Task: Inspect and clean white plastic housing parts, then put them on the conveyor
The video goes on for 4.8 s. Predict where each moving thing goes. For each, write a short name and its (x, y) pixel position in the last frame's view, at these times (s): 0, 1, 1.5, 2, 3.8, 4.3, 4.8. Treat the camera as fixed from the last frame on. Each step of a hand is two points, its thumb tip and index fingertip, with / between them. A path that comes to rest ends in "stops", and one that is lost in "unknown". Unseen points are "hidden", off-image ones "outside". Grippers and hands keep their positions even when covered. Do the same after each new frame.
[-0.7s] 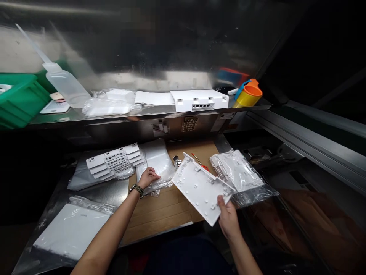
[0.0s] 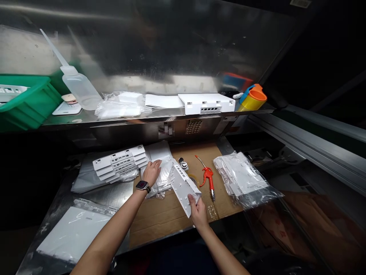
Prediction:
white plastic housing: (184, 187) (218, 210) (288, 217) (263, 171) (248, 172) stops
white plastic housing: hidden hidden hidden hidden (251, 200) (209, 240) (217, 233)
clear plastic bag: (160, 172) (204, 189) (286, 202) (270, 177) (252, 175) stops
left hand: (164, 169)/(163, 163) (191, 205)/(209, 179) (259, 226)/(297, 201) (259, 220)/(262, 218) (235, 217)/(197, 168) outside/(143, 241) outside/(132, 246)
right hand: (190, 196)/(189, 188) (242, 220)/(230, 208) (318, 241)/(307, 224) (281, 190)/(273, 179) (296, 200)/(297, 191) (244, 209)/(243, 201) (246, 209)/(251, 205)

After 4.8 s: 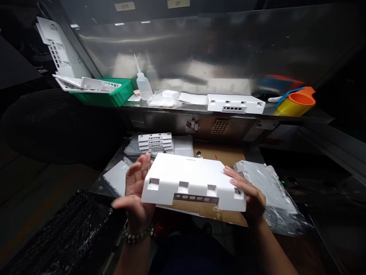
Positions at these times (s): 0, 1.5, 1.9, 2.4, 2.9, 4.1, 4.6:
white plastic housing: (193, 182) (186, 178) (194, 187) (194, 230) (197, 232) (168, 196) (144, 189)
right hand: (232, 192)/(234, 184) (231, 191)/(228, 178) (234, 184)/(231, 178) (253, 189)/(244, 182) (254, 192)/(247, 185) (208, 196)/(202, 192) (197, 178)/(199, 175)

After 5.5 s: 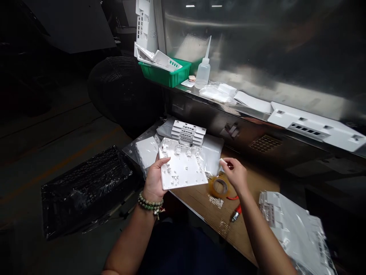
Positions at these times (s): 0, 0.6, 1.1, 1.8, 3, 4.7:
white plastic housing: (182, 166) (190, 164) (187, 163) (168, 166) (174, 186) (192, 190)
small white cleaning sponge: (222, 163) (179, 193) (184, 189) (218, 176) (225, 155) hidden
left hand: (172, 159)/(170, 150) (185, 164)/(174, 145) (180, 165)/(174, 146) (147, 166)/(149, 146) (147, 187)/(156, 162) (177, 180)/(178, 179)
right hand: (221, 164)/(220, 164) (185, 197)/(182, 194) (183, 193)/(180, 192) (221, 180)/(217, 179) (227, 157)/(223, 155) (224, 189)/(215, 189)

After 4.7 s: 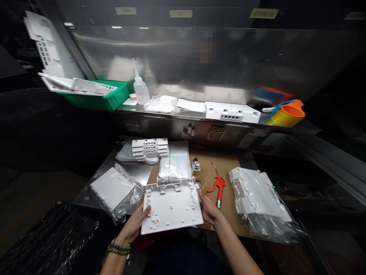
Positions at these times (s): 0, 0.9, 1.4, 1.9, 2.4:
white plastic housing: (172, 206) (227, 208) (200, 192) (188, 186) (187, 177)
left hand: (153, 205)/(155, 202) (178, 173)/(178, 169) (179, 170)/(178, 168) (179, 165)/(180, 160) (185, 154)/(189, 149)
right hand: (198, 190)/(192, 193) (253, 224)/(249, 215) (213, 204)/(212, 198) (192, 195)/(194, 187) (189, 190)/(191, 183)

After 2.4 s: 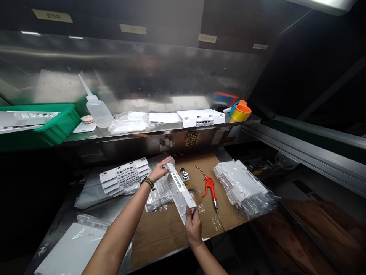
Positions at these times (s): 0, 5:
white plastic housing: (181, 192) (241, 193)
clear plastic bag: (161, 189) (244, 201)
left hand: (171, 168)/(173, 162) outside/(115, 264)
right hand: (188, 207)/(187, 197) (190, 237)/(179, 231)

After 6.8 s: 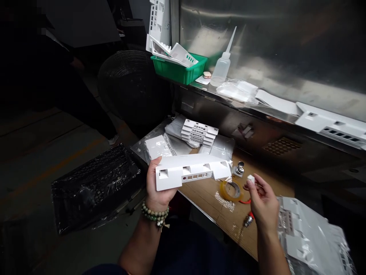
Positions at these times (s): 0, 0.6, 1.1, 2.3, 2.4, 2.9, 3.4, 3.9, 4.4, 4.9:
white plastic housing: (193, 170) (197, 171) (196, 173) (227, 190) (229, 189) (198, 175) (194, 162) (201, 163) (199, 167) (195, 168)
small white cleaning sponge: (251, 180) (208, 183) (281, 182) (278, 187) (280, 190) (251, 177) (242, 172) (191, 190) (198, 197) (257, 184)
left hand: (162, 158)/(169, 154) (181, 175)/(178, 157) (140, 170)/(169, 156) (210, 199)/(211, 191) (184, 183)/(201, 177) (179, 180)/(179, 159) (181, 161)/(183, 152) (198, 167)/(182, 143) (196, 172)/(179, 146) (172, 177)/(172, 150)
right hand: (247, 183)/(251, 176) (206, 194)/(206, 187) (285, 185)/(278, 177) (286, 189)/(267, 184) (287, 190)/(269, 184) (253, 177)/(249, 177) (241, 166)/(242, 166) (197, 196)/(193, 191) (198, 199)/(194, 197) (255, 188)/(253, 185)

